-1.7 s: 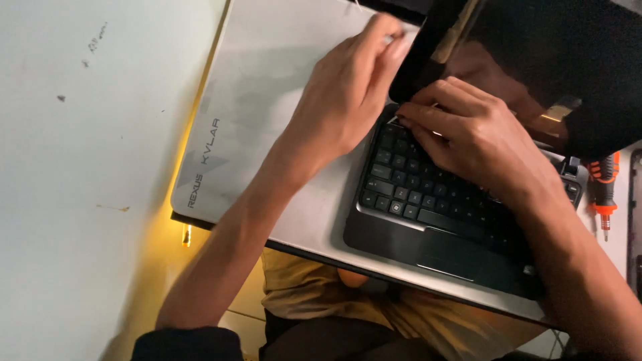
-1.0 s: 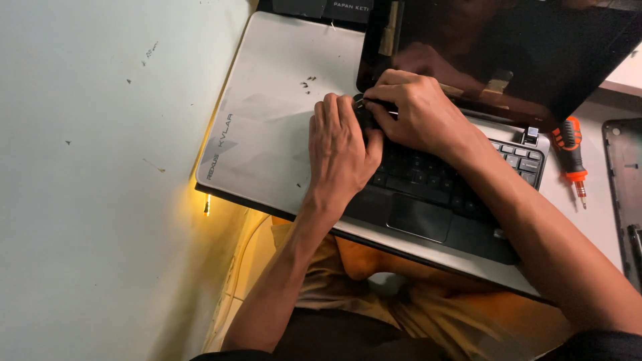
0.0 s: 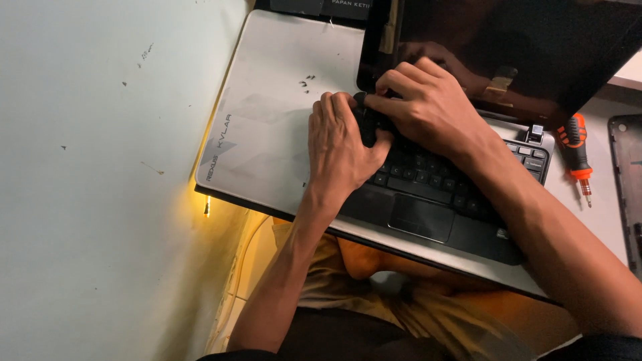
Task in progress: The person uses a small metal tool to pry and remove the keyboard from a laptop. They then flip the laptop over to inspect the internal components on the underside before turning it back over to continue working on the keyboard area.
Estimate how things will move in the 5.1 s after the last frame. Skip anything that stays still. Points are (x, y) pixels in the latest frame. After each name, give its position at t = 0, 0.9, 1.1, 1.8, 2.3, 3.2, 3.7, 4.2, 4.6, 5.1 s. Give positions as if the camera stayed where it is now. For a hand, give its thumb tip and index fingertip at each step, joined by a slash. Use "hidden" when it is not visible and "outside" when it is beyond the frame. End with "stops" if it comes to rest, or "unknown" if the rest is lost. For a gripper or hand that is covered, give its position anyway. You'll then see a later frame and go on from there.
small blue and black HP laptop: (454, 135) (451, 137) (451, 136) (448, 135) (446, 133) (447, 136) (452, 133) (441, 116) (435, 106) (437, 109)
left hand: (381, 131)/(353, 111) (386, 132)/(365, 104) (390, 131)/(369, 99) (389, 133)/(372, 101) (388, 133)/(371, 105) (383, 136)/(375, 124) (380, 134)/(376, 111) (370, 133)/(360, 108) stops
right hand: (381, 94)/(368, 99) (396, 102)/(377, 102) (398, 97)/(381, 103) (409, 95)/(393, 95) (400, 111)/(385, 106) (397, 109)/(391, 103) (398, 112)/(390, 106) (403, 114)/(390, 111) (408, 119)/(394, 112) (413, 108)/(399, 99)

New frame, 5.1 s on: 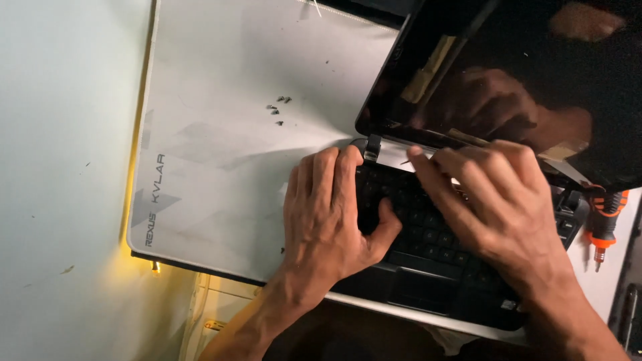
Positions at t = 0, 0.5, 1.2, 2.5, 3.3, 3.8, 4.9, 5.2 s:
small blue and black HP laptop: (469, 183) (474, 186) (472, 190) (484, 201) (477, 192) (472, 181) (474, 196) (475, 198)
small thin metal pry tool: (408, 161) (415, 167) (425, 175) hidden (482, 188) hidden (483, 199) (480, 198)
left hand: (385, 203)/(359, 159) (391, 200)/(361, 160) (390, 200)/(360, 167) (391, 196)/(360, 171) (393, 198)/(360, 169) (395, 197)/(361, 165) (430, 197)/(402, 183) (435, 199)/(433, 193)
right hand: (433, 165)/(416, 151) (453, 181)/(431, 173) (446, 172)/(435, 170) (517, 191)/(495, 190) (493, 183)/(489, 178) (499, 190)/(495, 192) stops

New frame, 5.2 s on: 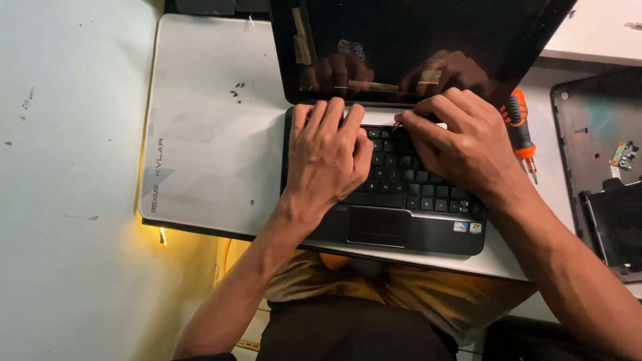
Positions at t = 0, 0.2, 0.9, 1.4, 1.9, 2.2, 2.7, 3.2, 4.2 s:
small blue and black HP laptop: (389, 125) (392, 124) (388, 122) (387, 123) (393, 122) (392, 123) (395, 129) (397, 131) (401, 134)
small thin metal pry tool: (396, 126) (396, 127) (395, 130) (395, 132) (401, 131) (404, 131) (410, 131) (408, 135) hidden
left hand: (356, 130)/(354, 127) (353, 133)/(349, 131) (352, 129)/(348, 130) (355, 131)/(348, 130) (356, 129)/(348, 131) (356, 129)/(347, 133) (357, 132)/(349, 135) (372, 134)/(365, 137) (369, 140)/(380, 135)
right hand: (410, 116)/(401, 115) (409, 119)/(397, 115) (402, 122)/(392, 121) (405, 122)/(396, 118) (418, 122)/(409, 119) (416, 124)/(406, 121) (416, 121)/(412, 120) (419, 124)/(413, 123) (406, 119)/(399, 123)

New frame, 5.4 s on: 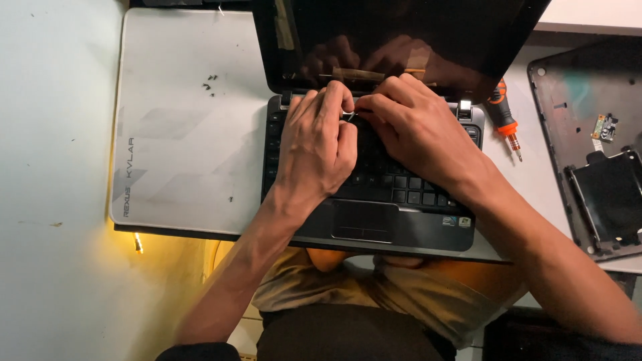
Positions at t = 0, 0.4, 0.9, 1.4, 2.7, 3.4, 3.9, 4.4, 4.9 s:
small blue and black HP laptop: (375, 120) (374, 119) (380, 123) hidden (381, 133) (376, 143) (389, 146) (381, 144) (382, 137)
small thin metal pry tool: (352, 114) (364, 108) hidden hidden hidden hidden hidden hidden hidden
left hand: (339, 124)/(347, 116) (337, 110)/(337, 116) (342, 61)/(320, 23) unknown
right hand: (367, 110)/(362, 106) (377, 100)/(375, 101) (409, 91)/(404, 86) (626, 12)/(617, 31) (479, 118)/(475, 122) unknown

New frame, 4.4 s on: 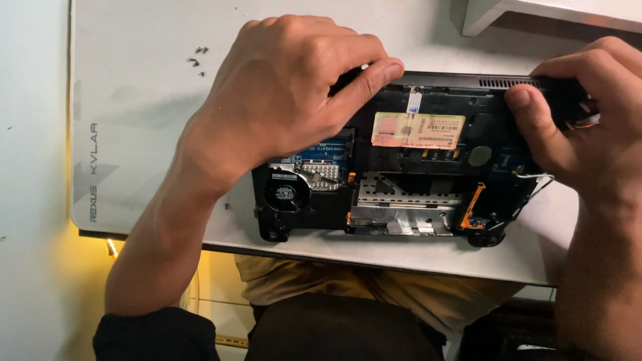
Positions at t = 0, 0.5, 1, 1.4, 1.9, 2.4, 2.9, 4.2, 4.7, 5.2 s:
small blue and black HP laptop: (401, 155) (404, 149) (404, 152) (406, 152) (406, 156) (409, 159) (405, 163) (398, 161) (383, 148) (384, 146)
left hand: (393, 68)/(370, 77) (398, 63)/(364, 73) (371, 56)/(358, 66) (364, 47)/(356, 62) (367, 29)/(361, 68) (365, 35)/(360, 77) (355, 37)/(360, 76) (355, 22)/(357, 62) (327, 10)/(337, 47) (310, 18)/(330, 46)
right hand: (514, 86)/(541, 81) (516, 73)/(539, 80) (515, 80)/(544, 80) (515, 80)/(543, 83) (520, 81)/(541, 81) (533, 85)/(541, 83) (531, 93)/(543, 88) (543, 85)/(538, 93) (546, 72)/(537, 85) (548, 75)/(541, 86)

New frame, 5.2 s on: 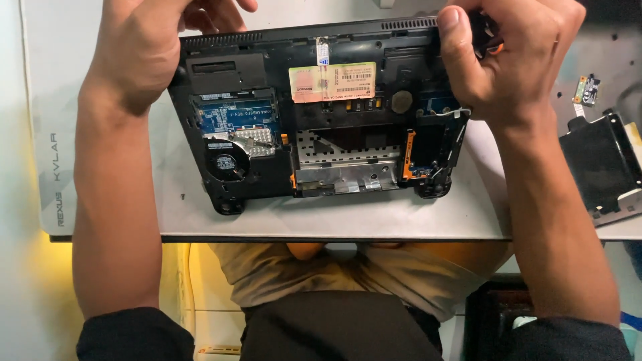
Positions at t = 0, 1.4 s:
small blue and black HP laptop: (326, 112) (317, 142)
left hand: outside/(238, 10) (161, 197)/(156, 206)
right hand: (454, 13)/(457, 29) (372, 220)/(371, 172)

